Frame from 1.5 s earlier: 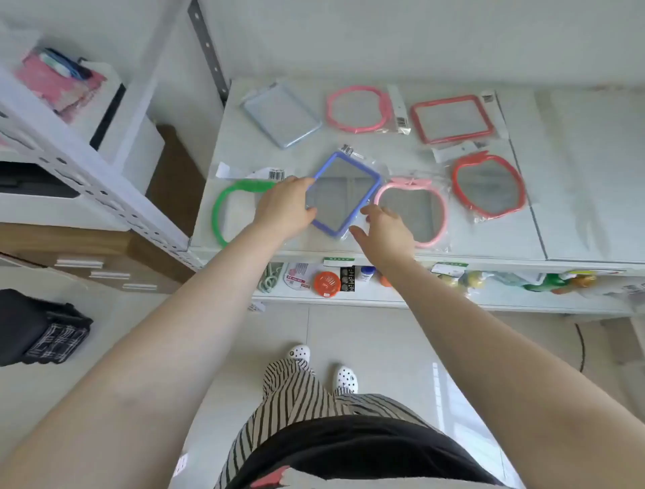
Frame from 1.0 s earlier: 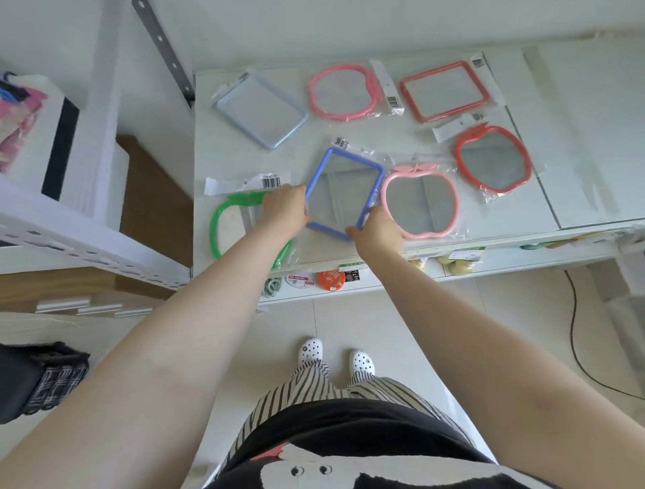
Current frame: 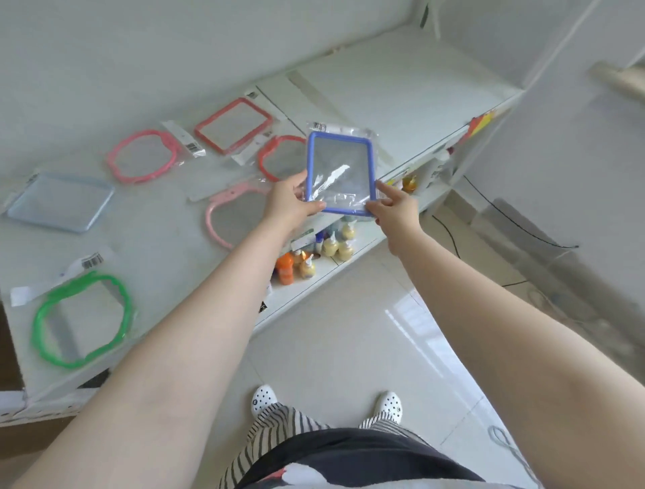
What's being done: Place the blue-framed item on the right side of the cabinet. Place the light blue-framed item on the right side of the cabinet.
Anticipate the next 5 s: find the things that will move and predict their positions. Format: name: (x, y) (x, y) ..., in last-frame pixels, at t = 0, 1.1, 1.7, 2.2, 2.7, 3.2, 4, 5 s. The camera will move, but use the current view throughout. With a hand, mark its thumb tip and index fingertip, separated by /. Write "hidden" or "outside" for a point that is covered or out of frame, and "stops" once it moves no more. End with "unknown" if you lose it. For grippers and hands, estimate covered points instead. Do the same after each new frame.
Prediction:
blue-framed rectangular mirror: (341, 173) (513, 125) (507, 82) (473, 71) (442, 55) (435, 52) stops
left hand: (325, 207)/(307, 171) (499, 142)/(487, 121) (509, 97)/(489, 81) (487, 79)/(464, 72) (455, 67)/(445, 61) (444, 67)/(437, 65) (468, 93)/(453, 78) (383, 239)/(358, 223)
right hand: (370, 206)/(379, 183) (542, 145)/(547, 130) (542, 92)/(539, 79) (506, 73)/(498, 65) (467, 60)/(469, 56) (456, 60)/(454, 57) (486, 81)/(471, 71) (407, 207)/(384, 194)

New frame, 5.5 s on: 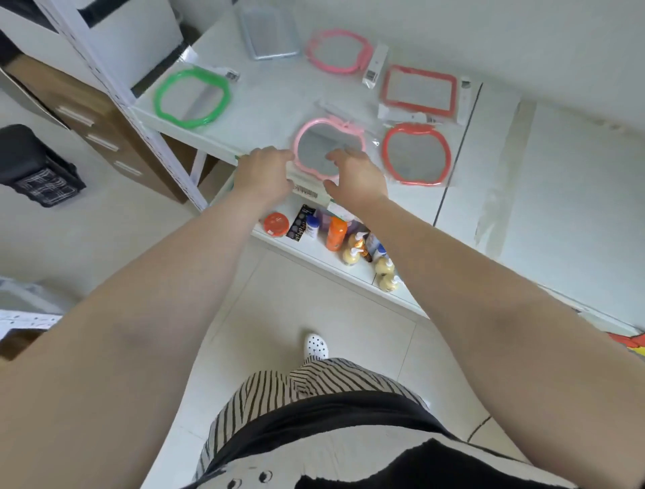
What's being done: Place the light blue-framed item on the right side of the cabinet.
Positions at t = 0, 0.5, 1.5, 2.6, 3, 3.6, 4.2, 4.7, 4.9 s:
light blue-framed rectangular mirror: (269, 32) (269, 32) (269, 32) (248, 19) (250, 99) (342, 288) (495, 425) outside outside
left hand: (286, 179)/(290, 154) (242, 115)/(249, 92) (238, 44)/(237, 45) (201, 31)/(208, 10) (194, 113)/(214, 79) (286, 291)/(321, 253) (435, 421)/(468, 378) (593, 437)/(624, 397) (636, 427)/outside
right hand: (329, 179)/(330, 153) (282, 123)/(287, 99) (284, 44)/(296, 33) (255, 44)/(271, 40) (239, 140)/(257, 134) (321, 343)/(345, 343) outside outside outside

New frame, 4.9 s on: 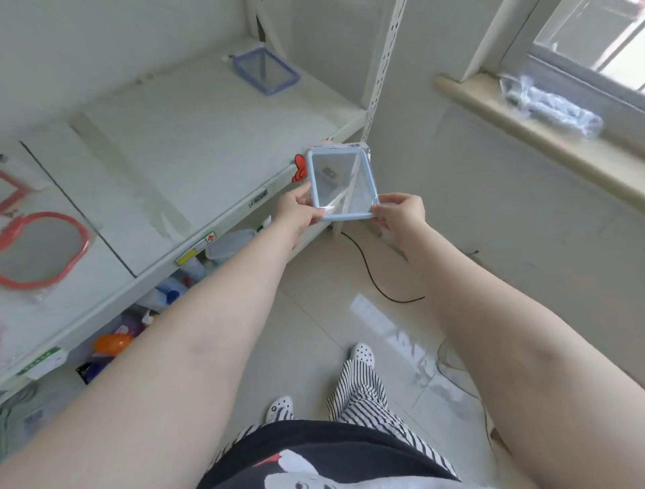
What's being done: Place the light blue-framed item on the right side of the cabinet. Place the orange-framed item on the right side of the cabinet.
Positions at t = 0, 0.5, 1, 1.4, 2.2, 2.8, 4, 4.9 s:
light blue-framed rectangular mirror: (343, 184) (323, 133) (282, 94) (240, 97) (230, 98) (230, 91) stops
left hand: (324, 216)/(312, 184) (320, 160)/(294, 139) (282, 118)/(258, 105) (244, 122)/(221, 117) (250, 108)/(206, 99) (251, 100)/(208, 90) (240, 178)/(238, 164) (233, 319)/(227, 298)
right hand: (368, 213)/(373, 203) (356, 148)/(356, 141) (314, 100)/(313, 95) (268, 96)/(267, 92) (268, 82)/(278, 65) (268, 83)/(283, 66) (268, 158)/(258, 147) (273, 278)/(258, 264)

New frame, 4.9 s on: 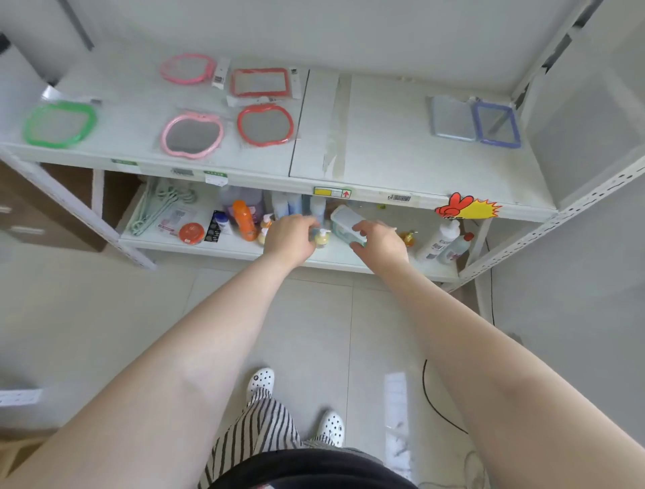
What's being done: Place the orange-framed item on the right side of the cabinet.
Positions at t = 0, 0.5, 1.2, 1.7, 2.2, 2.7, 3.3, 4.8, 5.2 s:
orange-framed rectangular mirror: (260, 83) (260, 83) (260, 83) (260, 83) (265, 85) (264, 55) (255, 79) (411, 271) (477, 241)
left hand: (309, 238)/(318, 224) (186, 202)/(199, 193) (183, 107)/(192, 98) (220, 85)/(220, 86) (238, 86)/(233, 87) (238, 73)/(238, 64) (221, 80)/(221, 76) (371, 293)/(381, 260) (439, 256)/(446, 227)
right hand: (354, 241)/(355, 226) (241, 210)/(245, 202) (236, 119)/(243, 111) (270, 95)/(282, 87) (279, 85)/(285, 91) (277, 59)/(309, 69) (257, 98)/(251, 98) (415, 323)/(425, 312) (482, 285)/(490, 278)

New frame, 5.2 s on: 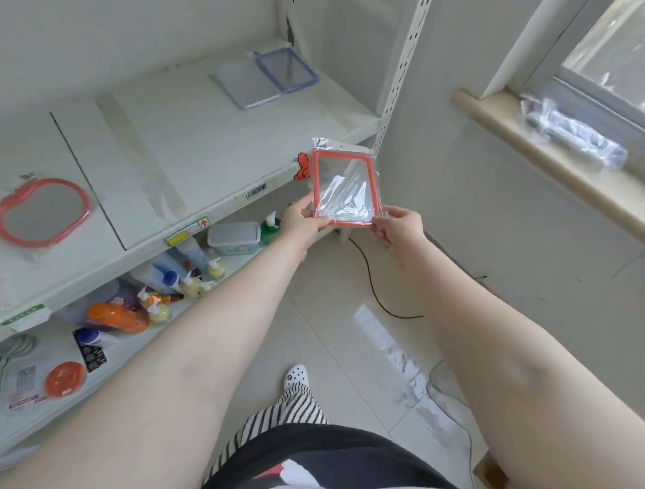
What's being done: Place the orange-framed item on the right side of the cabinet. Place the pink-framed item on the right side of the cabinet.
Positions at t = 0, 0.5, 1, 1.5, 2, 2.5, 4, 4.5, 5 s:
orange-framed rectangular mirror: (346, 188) (323, 132) (260, 102) (204, 95) (202, 100) stops
left hand: (328, 224)/(316, 194) (312, 163)/(300, 139) (264, 133)/(241, 120) (204, 118)/(186, 108) (199, 122)/(187, 115) (221, 120)/(186, 107) (182, 201)/(176, 183) (41, 368)/(44, 342) outside
right hand: (374, 222)/(376, 211) (353, 156)/(355, 148) (297, 115)/(291, 108) (236, 102)/(233, 98) (231, 103)/(232, 104) (245, 99)/(256, 95) (214, 190)/(202, 184) (112, 328)/(107, 319) (20, 331)/(13, 321)

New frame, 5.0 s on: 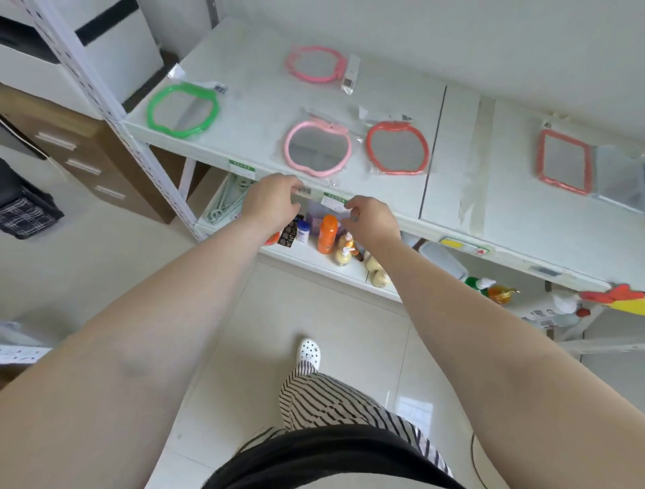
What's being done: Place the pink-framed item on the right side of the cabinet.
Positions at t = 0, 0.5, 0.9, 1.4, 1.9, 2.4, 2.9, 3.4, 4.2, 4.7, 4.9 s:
light pink apple-shaped mirror: (317, 148) (317, 148) (317, 148) (317, 148) (324, 158) (310, 141) (286, 230) (378, 403) (564, 442) outside outside
left hand: (294, 205)/(299, 185) (271, 143)/(276, 129) (270, 130)/(279, 122) (277, 139)/(274, 140) (292, 146)/(288, 151) (267, 129)/(273, 114) (233, 215)/(260, 190) (327, 385)/(366, 350) (525, 426)/(552, 388) outside outside
right hand: (349, 221)/(347, 209) (325, 153)/(330, 146) (321, 154)/(334, 148) (319, 168)/(343, 168) (325, 164)/(343, 175) (304, 159)/(322, 162) (261, 262)/(284, 264) (352, 470)/(378, 481) outside outside outside

